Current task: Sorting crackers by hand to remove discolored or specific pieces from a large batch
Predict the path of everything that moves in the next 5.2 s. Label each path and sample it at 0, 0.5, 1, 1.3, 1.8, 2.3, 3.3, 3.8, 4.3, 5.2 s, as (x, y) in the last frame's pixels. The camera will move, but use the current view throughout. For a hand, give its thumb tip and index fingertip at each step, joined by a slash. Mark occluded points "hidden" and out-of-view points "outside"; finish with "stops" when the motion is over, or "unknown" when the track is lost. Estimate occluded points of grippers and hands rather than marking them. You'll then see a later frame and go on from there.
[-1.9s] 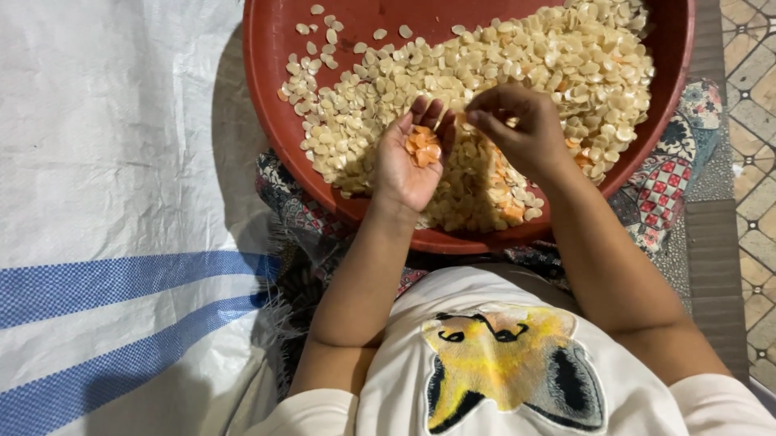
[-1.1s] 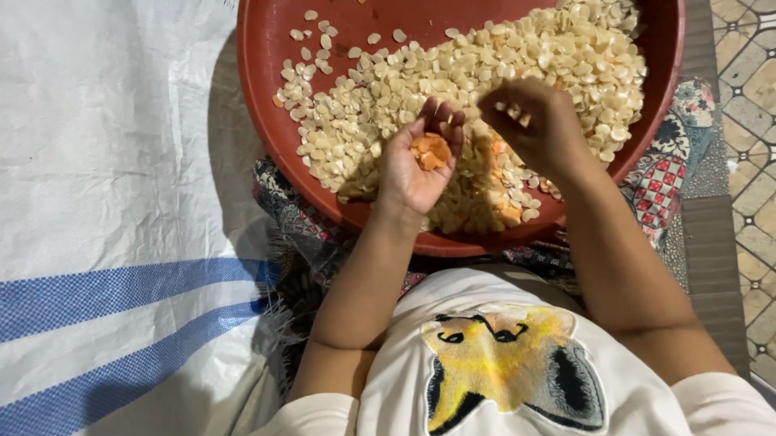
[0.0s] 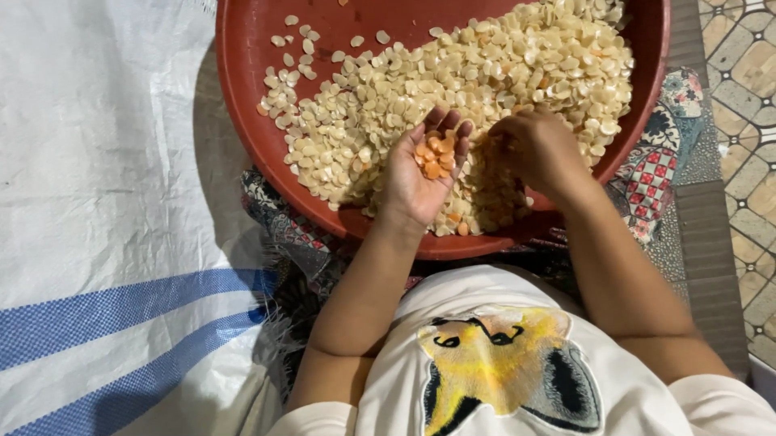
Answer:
handful of orange crackers: (436, 154) (446, 160) (433, 158) (438, 155) (419, 149) (430, 160) (458, 171) (464, 184) (484, 174) (473, 156)
left hand: (419, 124)/(436, 112) (428, 130)/(445, 118) (416, 128)/(430, 115) (423, 123)/(440, 109) (398, 119)/(415, 103) (415, 125)/(430, 111) (445, 136)/(470, 125) (457, 151)/(475, 143) (474, 139)/(496, 128) (462, 119)/(485, 108)
right hand: (497, 153)/(496, 137) (481, 126)/(484, 109) (500, 128)/(503, 120) (489, 129)/(482, 115) (546, 123)/(535, 106) (528, 186)/(523, 172) (563, 133)/(563, 110) (574, 132)/(575, 124) (565, 132)/(564, 121) (534, 121)/(534, 119)

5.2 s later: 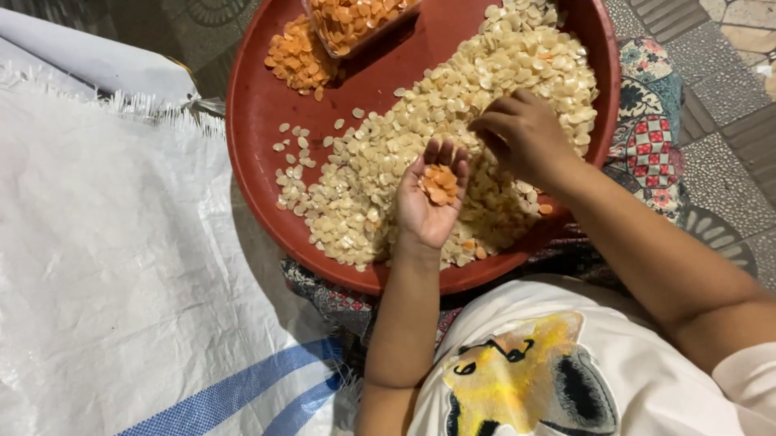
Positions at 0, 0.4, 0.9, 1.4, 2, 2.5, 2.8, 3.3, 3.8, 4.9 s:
handful of orange crackers: (439, 184) (428, 186) (429, 188) (426, 188) (423, 186) (423, 187) (423, 185) (423, 185) (420, 183) (410, 179)
left hand: (417, 157)/(432, 141) (407, 161)/(421, 144) (411, 161)/(427, 147) (409, 163)/(424, 147) (402, 160)/(416, 143) (404, 160)/(419, 145) (403, 158)/(418, 143) (406, 160)/(422, 146) (403, 158)/(419, 143) (393, 155)/(402, 138)
right hand: (483, 135)/(481, 134) (484, 132)/(485, 127) (493, 126)/(490, 123) (507, 138)/(504, 118) (511, 179)/(505, 150) (488, 163)/(485, 152) (508, 162)/(505, 148) (485, 133)/(486, 138) (472, 132)/(466, 130) (510, 158)/(481, 155)

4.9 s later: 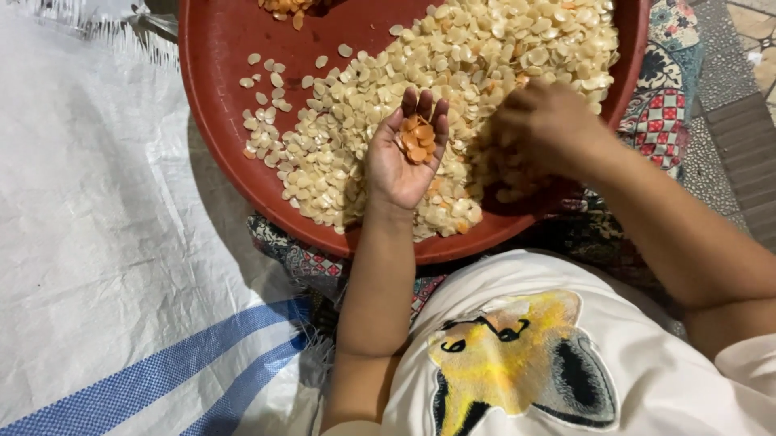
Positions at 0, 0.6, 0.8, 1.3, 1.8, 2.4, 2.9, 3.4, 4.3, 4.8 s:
right hand: (526, 124)/(494, 118) (494, 125)/(493, 127) (478, 154)/(472, 134) (485, 155)/(483, 130) (455, 182)/(440, 144) (541, 81)/(527, 71) (493, 123)/(485, 105) (475, 77)/(459, 83) (469, 82)/(472, 87) (494, 118)/(494, 101)

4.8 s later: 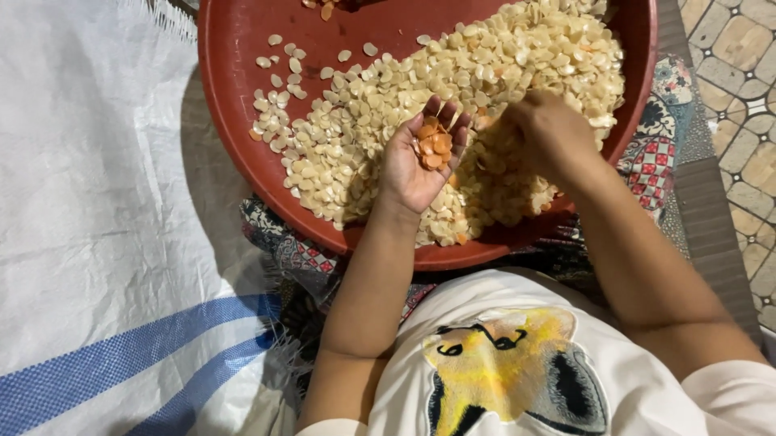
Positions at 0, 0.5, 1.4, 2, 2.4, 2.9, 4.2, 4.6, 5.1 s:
right hand: (511, 139)/(514, 123) (493, 125)/(487, 94) (503, 112)/(503, 107) (490, 126)/(485, 113) (487, 108)/(484, 110) (493, 94)/(485, 88) (488, 126)/(480, 104) (485, 120)/(487, 107) (486, 102)/(486, 106)

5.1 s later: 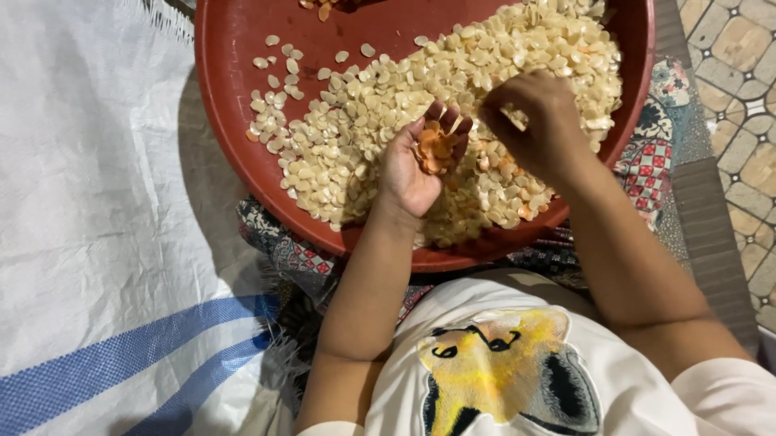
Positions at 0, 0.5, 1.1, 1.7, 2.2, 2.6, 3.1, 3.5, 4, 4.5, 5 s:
handful of orange crackers: (435, 148) (408, 141) (363, 63) (381, 79) (407, 91) (431, 105) (410, 92) (376, 72) (385, 73) (391, 74) (414, 92)
left hand: (419, 120)/(439, 104) (385, 116)/(393, 102) (339, 33)/(343, 18) (364, 52)/(371, 39) (393, 65)/(405, 52) (423, 79)/(436, 68) (400, 63)/(417, 50) (359, 45)/(366, 27) (372, 44)/(387, 19) (378, 45)/(395, 21) (405, 58)/(425, 43)
right hand: (485, 107)/(485, 111) (444, 168)/(463, 116) (494, 115)/(492, 104) (479, 82)/(479, 82) (507, 162)/(510, 135) (511, 107)/(512, 100) (468, 143)/(456, 115) (491, 129)/(491, 103) (443, 140)/(445, 128) (468, 120)/(467, 119) (474, 69)/(467, 63)

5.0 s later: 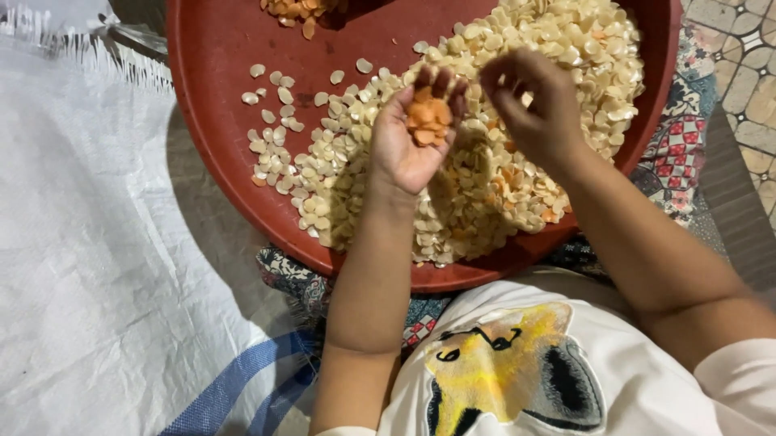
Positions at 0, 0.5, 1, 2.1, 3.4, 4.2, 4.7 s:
handful of orange crackers: (428, 119) (379, 106) (387, 106) (420, 114) (398, 103) (428, 116) (438, 119)
left hand: (414, 85)/(434, 66) (356, 80)/(363, 57) (368, 77)/(377, 58) (400, 84)/(417, 66) (375, 76)/(389, 55) (410, 86)/(427, 71) (422, 90)/(441, 73)
right hand: (492, 86)/(485, 82) (482, 106)/(478, 103) (457, 143)/(453, 127) (473, 97)/(464, 79) (459, 190)/(451, 176) (526, 137)/(518, 127) (517, 151)/(519, 130)

